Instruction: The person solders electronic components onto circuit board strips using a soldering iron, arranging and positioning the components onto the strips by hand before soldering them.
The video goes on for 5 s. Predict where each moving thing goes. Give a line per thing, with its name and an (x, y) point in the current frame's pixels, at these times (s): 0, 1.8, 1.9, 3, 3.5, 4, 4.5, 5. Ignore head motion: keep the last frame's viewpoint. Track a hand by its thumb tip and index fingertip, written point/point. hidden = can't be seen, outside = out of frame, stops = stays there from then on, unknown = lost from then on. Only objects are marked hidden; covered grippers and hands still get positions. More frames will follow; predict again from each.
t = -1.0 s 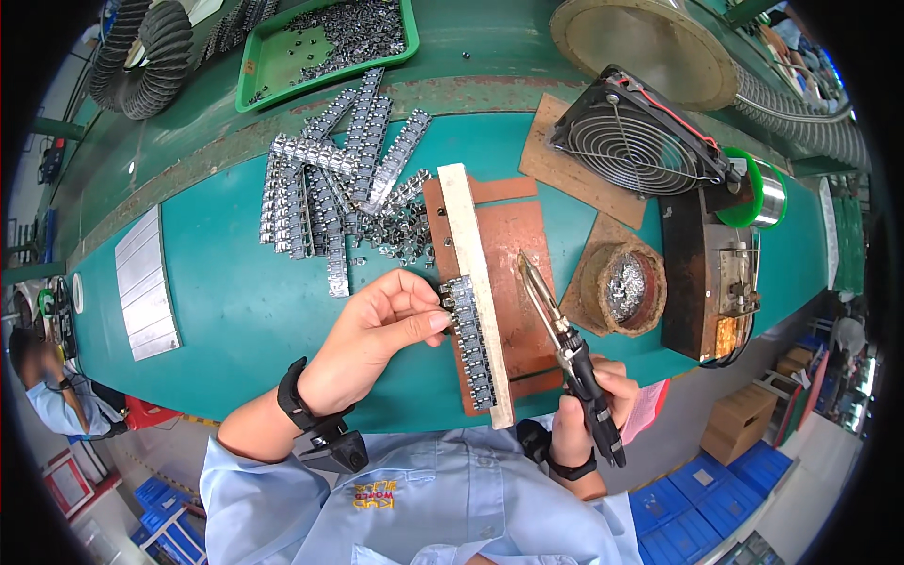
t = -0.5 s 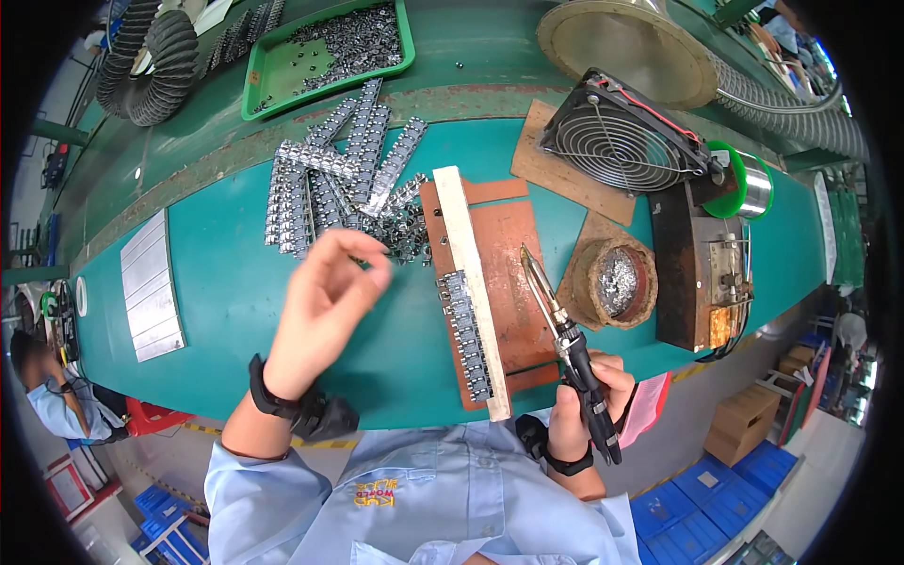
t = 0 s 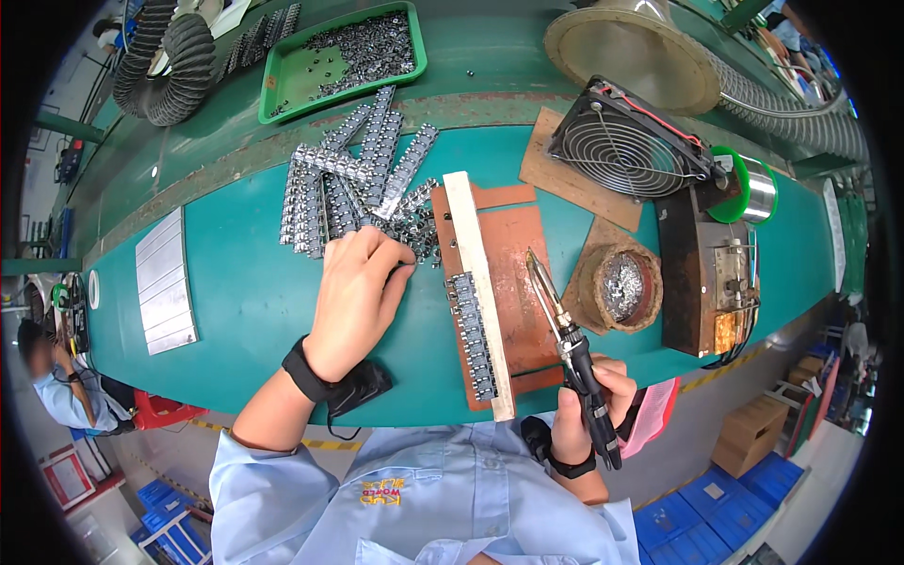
black-handled soldering iron: (575, 355) (574, 354) (572, 355) (545, 400) (564, 388) (583, 375) (582, 356) (577, 349)
left hand: (402, 272)/(406, 262) (448, 326)/(442, 296) (446, 325)/(440, 295) unknown
right hand: (554, 389)/(599, 372) (554, 393)/(598, 370) (557, 396)/(600, 371) (540, 446)/(577, 410) unknown

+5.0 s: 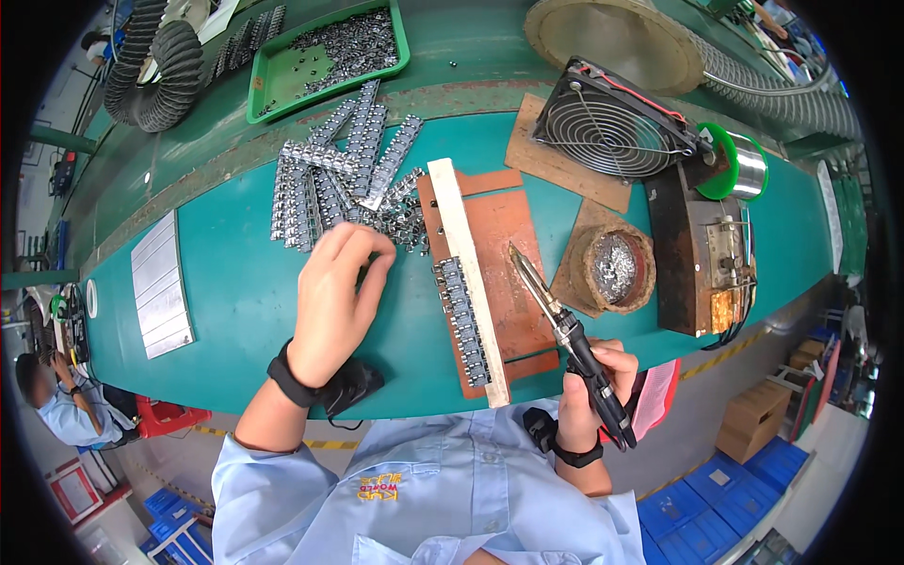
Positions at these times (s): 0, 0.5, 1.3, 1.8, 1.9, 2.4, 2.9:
black-handled soldering iron: (571, 333) (570, 336) (570, 338) (560, 389) (550, 396) stops
left hand: (385, 267)/(385, 257) (439, 328)/(436, 294) stops
right hand: (560, 377)/(598, 352) (559, 381)/(594, 351) (557, 383)/(596, 355) (553, 433)/(593, 396) (546, 439)/(584, 402) stops

